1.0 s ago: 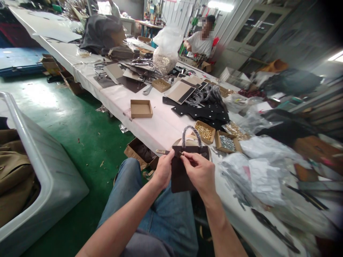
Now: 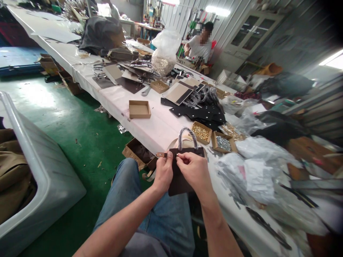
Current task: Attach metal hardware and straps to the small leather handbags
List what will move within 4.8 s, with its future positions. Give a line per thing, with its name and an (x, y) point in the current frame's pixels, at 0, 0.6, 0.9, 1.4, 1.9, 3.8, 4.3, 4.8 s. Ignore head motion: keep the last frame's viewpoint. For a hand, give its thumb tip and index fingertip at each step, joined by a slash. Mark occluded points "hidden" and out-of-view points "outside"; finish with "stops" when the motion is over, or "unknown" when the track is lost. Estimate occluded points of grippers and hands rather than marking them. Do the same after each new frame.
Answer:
dark brown leather handbag panel with handle and strap: (184, 171) (189, 175) (186, 174) (182, 168) (176, 164) (191, 157) stops
empty white tissue wrapper: (259, 180) (259, 180) (259, 180) (259, 180) (259, 180) hidden (116, 184) (124, 168)
left hand: (172, 151)/(176, 158) (175, 155)/(178, 163) (178, 154)/(181, 160) (178, 153)/(180, 153) (178, 148)/(172, 146) (180, 167)/(171, 149) unknown
right hand: (179, 156)/(176, 157) (178, 158)/(175, 162) (180, 158)/(176, 161) (178, 155)/(177, 153) (216, 176)/(212, 168) unknown

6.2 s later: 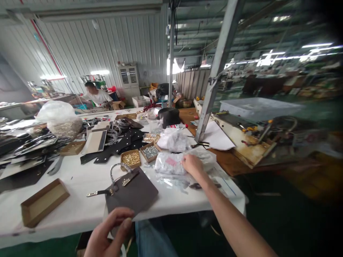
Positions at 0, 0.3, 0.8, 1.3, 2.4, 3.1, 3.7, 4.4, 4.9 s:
white tissue packet of gold hardware: hidden hidden (180, 158) (184, 154) (174, 182) (166, 190) (159, 199) (156, 199) (152, 211)
left hand: (132, 219)/(131, 216) (169, 188)/(172, 172) (175, 190)/(172, 170) (173, 192)/(172, 169) (176, 191)/(177, 187) (160, 197)/(162, 203) (152, 193)/(153, 202) (161, 207)/(156, 194) (145, 201)/(149, 200)
right hand: (182, 161)/(184, 161) (180, 155)/(182, 161) (176, 159)/(180, 159) (184, 149)/(185, 146) (178, 180)/(172, 179) (166, 192)/(168, 189) (163, 193)/(162, 192) (160, 193)/(161, 187) (152, 208)/(153, 192)

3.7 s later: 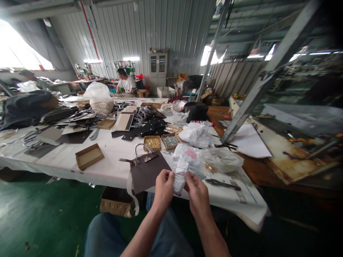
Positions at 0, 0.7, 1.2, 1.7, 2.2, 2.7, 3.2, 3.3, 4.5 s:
white tissue packet of gold hardware: (181, 177) (178, 176) (174, 183) (182, 184) (177, 184) (175, 179) (186, 177) (188, 176) (196, 178)
left hand: (176, 170)/(174, 178) (184, 181)/(178, 172) (170, 173)/(171, 175) (185, 188)/(179, 188) (179, 181)/(176, 180) (168, 173)/(174, 174) (178, 173)/(181, 171) (182, 174)/(181, 171) (189, 176)/(188, 176)
right hand: (186, 173)/(183, 173) (183, 172)/(182, 169) (176, 180)/(176, 170) (183, 178)/(184, 173) (182, 176)/(183, 174) (178, 183)/(178, 180) (198, 171)/(193, 163) (202, 170)/(198, 162) (202, 172)/(199, 171)

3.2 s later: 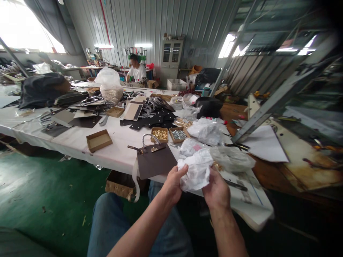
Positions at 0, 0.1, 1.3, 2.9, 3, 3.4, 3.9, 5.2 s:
white tissue packet of gold hardware: (195, 170) (197, 169) (204, 173) (229, 154) (229, 153) (221, 157) stops
left hand: (188, 166)/(190, 164) (191, 167)/(190, 164) (198, 169)/(197, 170) (213, 151)/(210, 153) (212, 151)/(210, 153) (210, 146)/(206, 150) (217, 144)/(216, 149) (204, 154)/(204, 154)
right hand: (209, 166)/(204, 158) (213, 165)/(208, 157) (211, 168)/(207, 167) (222, 158)/(218, 152) (217, 158)/(213, 151) (211, 157)/(208, 152) (218, 155)/(216, 152) (207, 164)/(205, 164)

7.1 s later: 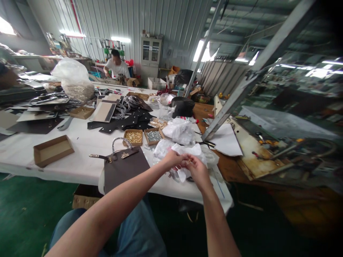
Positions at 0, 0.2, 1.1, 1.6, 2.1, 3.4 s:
small torn white tissue scrap: hidden hidden hidden hidden (204, 150) (58, 239)
left hand: (189, 158)/(183, 163) (187, 158)/(184, 161) (184, 158)/(186, 158) (176, 165)/(181, 161) (176, 165)/(179, 162) outside
right hand: (186, 161)/(186, 155) (190, 160)/(191, 154) (194, 154)/(194, 155) (201, 155)/(201, 152) (198, 149)/(200, 154) (58, 234)/(62, 231)

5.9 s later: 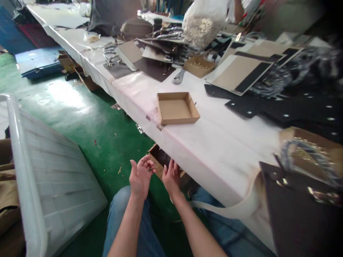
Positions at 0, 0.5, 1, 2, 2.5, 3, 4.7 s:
dark brown leather handbag panel with handle and strap: (305, 218) (305, 218) (305, 218) (315, 222) (282, 202) (318, 248) outside
right hand: (163, 172)/(168, 161) (189, 249)/(186, 248) unknown

